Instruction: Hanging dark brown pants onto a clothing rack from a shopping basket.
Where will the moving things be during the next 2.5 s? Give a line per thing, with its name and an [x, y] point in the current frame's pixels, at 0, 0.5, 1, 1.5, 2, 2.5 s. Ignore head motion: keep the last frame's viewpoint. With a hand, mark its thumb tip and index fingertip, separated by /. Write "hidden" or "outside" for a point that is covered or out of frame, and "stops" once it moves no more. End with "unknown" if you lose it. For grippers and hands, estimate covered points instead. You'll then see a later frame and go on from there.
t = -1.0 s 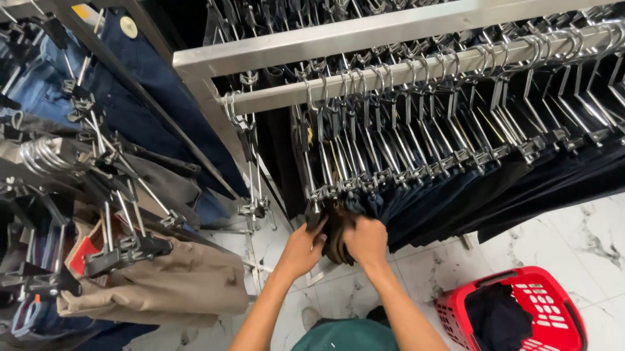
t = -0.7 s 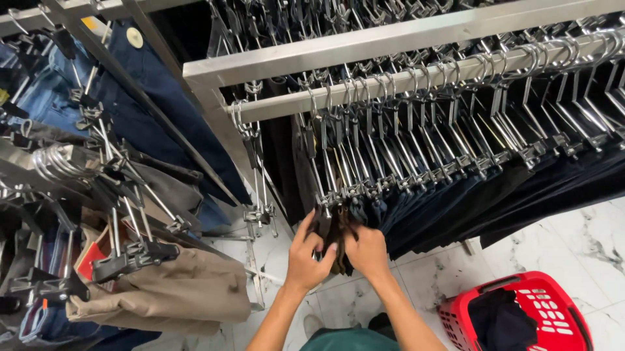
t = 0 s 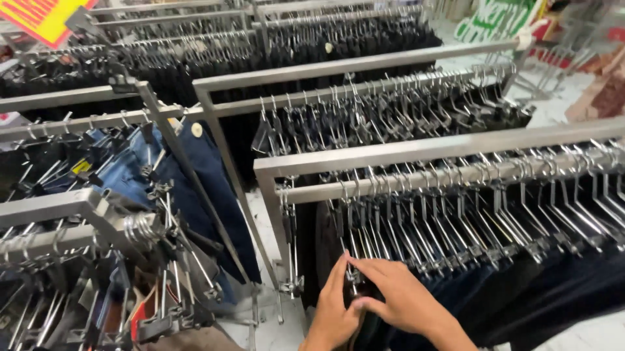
dark brown pants on clip hanger: [353, 297] [347, 296] [342, 298] [349, 306] [352, 343] outside
left hand: [362, 289]/[346, 252] [359, 290]/[357, 263] [351, 292]/[345, 257] [356, 291]/[344, 254] [362, 293]/[345, 261] [364, 290]/[350, 268]
right hand: [354, 297]/[349, 258] [356, 281]/[349, 269] [350, 279]/[349, 267] [356, 278]/[351, 265] [351, 290]/[351, 273] outside/[393, 329]

